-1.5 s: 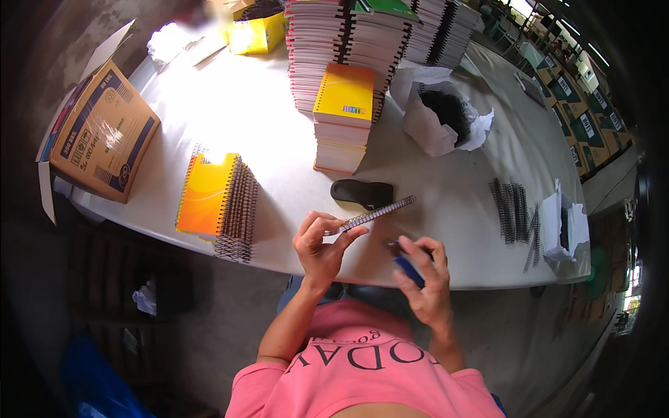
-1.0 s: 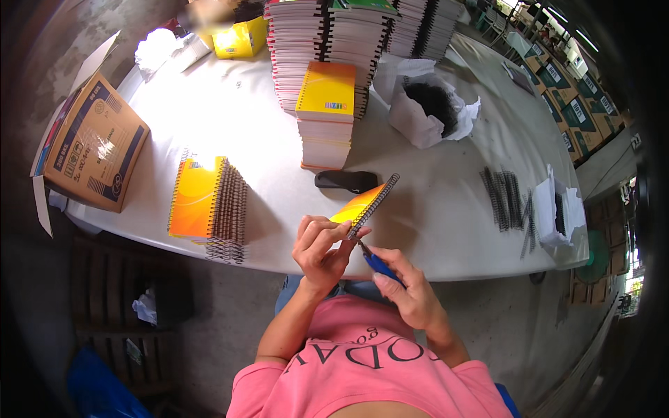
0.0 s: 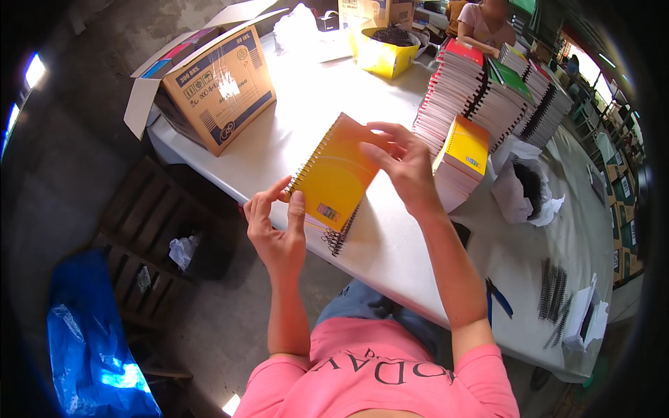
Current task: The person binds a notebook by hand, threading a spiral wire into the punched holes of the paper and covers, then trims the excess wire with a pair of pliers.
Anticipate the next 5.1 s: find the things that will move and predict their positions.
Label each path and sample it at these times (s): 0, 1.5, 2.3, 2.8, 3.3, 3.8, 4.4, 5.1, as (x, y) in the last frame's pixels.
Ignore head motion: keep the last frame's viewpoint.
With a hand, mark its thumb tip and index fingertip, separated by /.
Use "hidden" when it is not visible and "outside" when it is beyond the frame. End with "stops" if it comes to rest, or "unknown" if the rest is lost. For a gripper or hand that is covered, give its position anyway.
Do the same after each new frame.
black rubber pad: (460, 234) (460, 234) (460, 234) (460, 234) (460, 234) (460, 234) (444, 225) (470, 288)
yellow-orange notebook: (467, 145) (477, 152) (404, 265) (412, 261) (413, 260) (419, 261) (421, 264) (427, 271)
black spiral wire: hidden hidden hidden (504, 279) (464, 268) (465, 281) (469, 287) (478, 310)
left hand: (300, 198)/(291, 187) (464, 174)/(454, 150) (423, 279)/(412, 253) (437, 273)/(423, 254) (438, 274)/(421, 253) (436, 278)/(428, 251) (435, 277)/(426, 252) (443, 285)/(426, 259)
right hand: (366, 155)/(369, 135) (483, 164)/(486, 154) (551, 278)/(554, 268) (491, 268)/(491, 252) (454, 272)/(455, 260) (456, 284)/(455, 260) (451, 247)/(449, 226) (463, 277)/(456, 268)

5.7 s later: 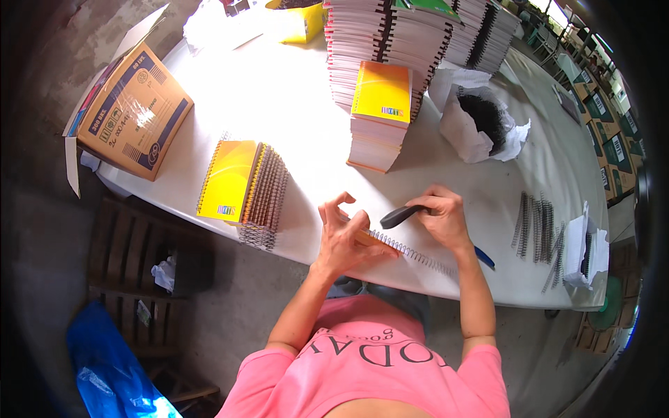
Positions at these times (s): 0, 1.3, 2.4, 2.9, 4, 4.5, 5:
blue-handled pliers: (481, 255) (463, 256) (411, 251) (448, 235) (462, 244) stops
black rubber pad: (402, 215) (404, 201) stops
yellow-orange notebook: (364, 236) (381, 216) (393, 199) (210, 166) (239, 168) (238, 166) (230, 179)
yellow-orange notebook: (383, 92) (383, 92) (383, 92) (383, 92) (383, 92) (392, 93) (369, 189)
black spiral wire: (413, 254) (381, 205) (398, 193) (178, 159) hidden (254, 170) (251, 181)
left hand: (391, 252)/(363, 228) (361, 209)/(346, 195) (373, 213)/(318, 177) (168, 208)/(149, 197) (269, 206)/(256, 147) (265, 199)/(246, 142) (346, 200)/(353, 186)
right hand: (410, 224)/(402, 215) (463, 264)/(481, 240) (403, 261)/(413, 226) (438, 236)/(452, 207) (463, 182)/(479, 151) (404, 115)/(410, 82) (423, 240)/(432, 195)

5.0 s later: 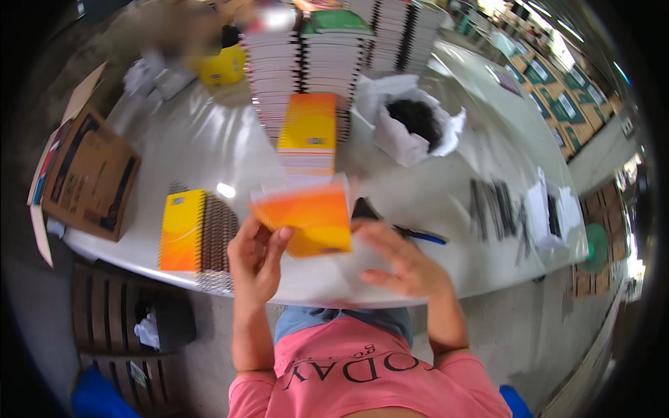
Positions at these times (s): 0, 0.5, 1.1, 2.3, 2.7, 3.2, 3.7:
black rubber pad: (365, 211) (365, 211) (365, 211) (365, 211) (361, 207) (403, 255) (353, 253)
yellow-orange notebook: (305, 218) (319, 264) (320, 256) (327, 255) (330, 263) (333, 261) (321, 251)
black spiral wire: hidden hidden (384, 246) (383, 258) (391, 267) (378, 260) (379, 262)
left hand: (287, 233)/(291, 219) (354, 270)/(330, 248) (353, 256)/(331, 248) (357, 262)/(335, 240) (356, 270)/(328, 251) (360, 269)/(332, 252) (350, 259)/(319, 235)
right hand: (373, 253)/(371, 209) (497, 200)/(500, 184) (371, 250)/(367, 238) (378, 261)/(367, 248) (369, 219)/(357, 203) (385, 244)/(368, 245) (367, 230)/(351, 226)

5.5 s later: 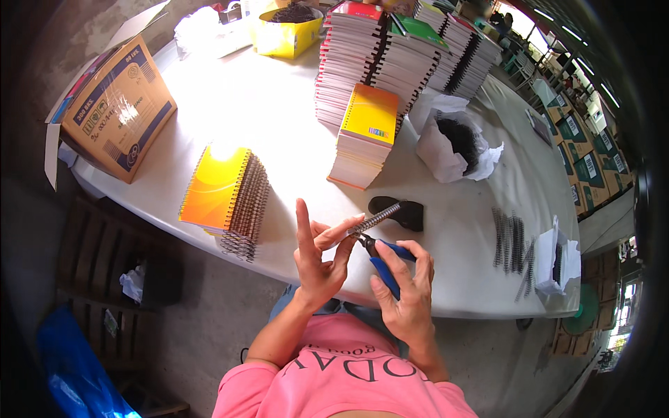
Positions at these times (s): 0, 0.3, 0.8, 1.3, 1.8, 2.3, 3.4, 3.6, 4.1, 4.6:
blue-handled pliers: (382, 259) (371, 273) (452, 267) (458, 273) stops
yellow-orange notebook: (366, 223) (372, 219) (328, 221) (221, 171) (222, 182) (213, 183) stops
yellow-orange notebook: (371, 113) (371, 113) (371, 113) (371, 113) (371, 113) (389, 124) (342, 245) (346, 249) (344, 246) (344, 244)
black spiral wire: (373, 219) (377, 215) (330, 202) (198, 157) (201, 171) (193, 176) stops
black spiral wire: hidden hidden hidden hidden hidden hidden (453, 211) (472, 210) (420, 243) (406, 248)
left hand: (353, 238)/(293, 199) (347, 241)/(302, 209) (280, 227)/(225, 198) (182, 203)/(172, 190) (217, 219)/(196, 195) (214, 249)/(172, 200) (372, 254)/(352, 241) stops
right hand: (373, 278)/(378, 246) (372, 288)/(367, 256) (432, 270)/(450, 249) (237, 148)/(240, 132) (390, 116)/(415, 93) (397, 152)/(442, 110) (467, 232)/(463, 198) (478, 232)/(479, 198) (416, 243)/(412, 225) (391, 251)/(391, 240)

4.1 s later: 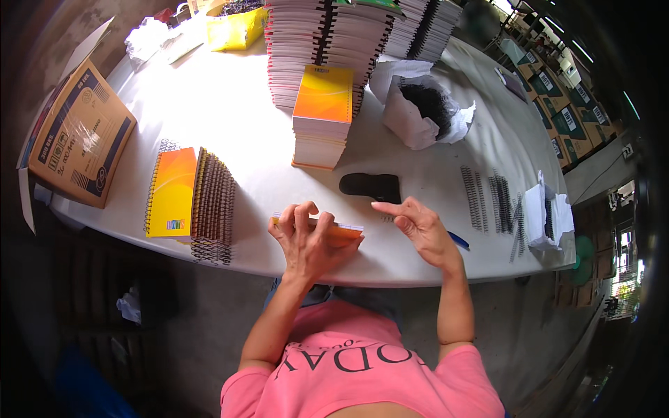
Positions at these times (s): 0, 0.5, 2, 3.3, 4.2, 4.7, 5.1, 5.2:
black rubber pad: (371, 187) (371, 187) (370, 228) (359, 218) (363, 193) (366, 190) (386, 197) (363, 222)
yellow-orange notebook: (322, 231) (322, 229) (326, 235) (329, 227) (342, 216) (341, 217) (349, 220) (341, 221)
black spiral wire: (400, 217) (386, 224) (399, 258) (393, 248) (387, 220) (391, 224) (396, 229) (392, 247)
left hand: (354, 236)/(329, 224) (355, 236)/(328, 223) (345, 242)/(321, 227) (348, 237)/(328, 216) (347, 226)/(326, 200) (346, 224)/(327, 202) (350, 228)/(334, 202) (347, 229)/(332, 202)
right hand: (396, 218)/(389, 200) (371, 230)/(369, 218) (376, 224)/(365, 215) (364, 218)/(352, 212) (364, 197)/(356, 193) (373, 199)/(362, 188) (385, 212)/(383, 188) (373, 219)/(367, 203)

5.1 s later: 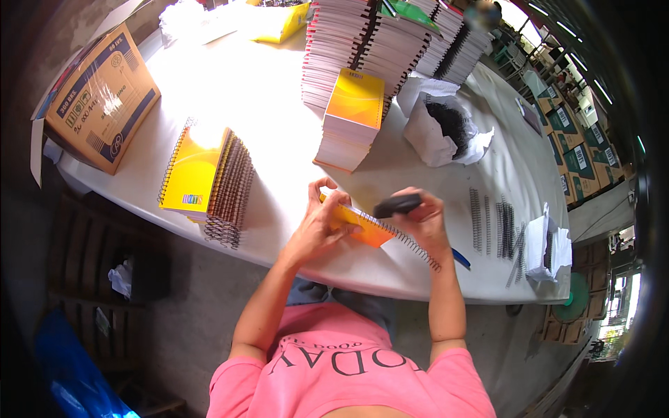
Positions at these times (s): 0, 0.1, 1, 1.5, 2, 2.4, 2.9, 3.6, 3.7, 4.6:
black rubber pad: (397, 205) (372, 227) (386, 194) (386, 194) (386, 194) (375, 195) (385, 239) (369, 211) (375, 219) (367, 212)
yellow-orange notebook: (358, 224) (349, 224) (357, 220) (354, 222) (350, 220) (352, 229) (347, 238) (356, 234) (357, 233) (363, 232)
black spiral wire: (402, 237) (397, 255) (401, 214) (400, 217) (405, 220) (387, 233) (388, 259) (387, 245) (389, 244) (390, 239)
left hand: (358, 231)/(346, 204) (355, 231)/(345, 204) (355, 225)/(346, 207) (354, 226)/(343, 207) (341, 226)/(337, 206) (347, 234)/(331, 212) (349, 236)/(329, 217) (350, 234)/(332, 210) (351, 235)/(332, 211) (355, 229)/(332, 202)
right hand: (394, 219)/(396, 196) (382, 225)/(378, 208) (373, 220)/(377, 213) (365, 217)/(369, 212) (350, 212)/(360, 217) (382, 215)/(380, 204) (375, 234)/(370, 225) (378, 210)/(369, 206) (373, 216)/(368, 211) (361, 204)/(357, 195)

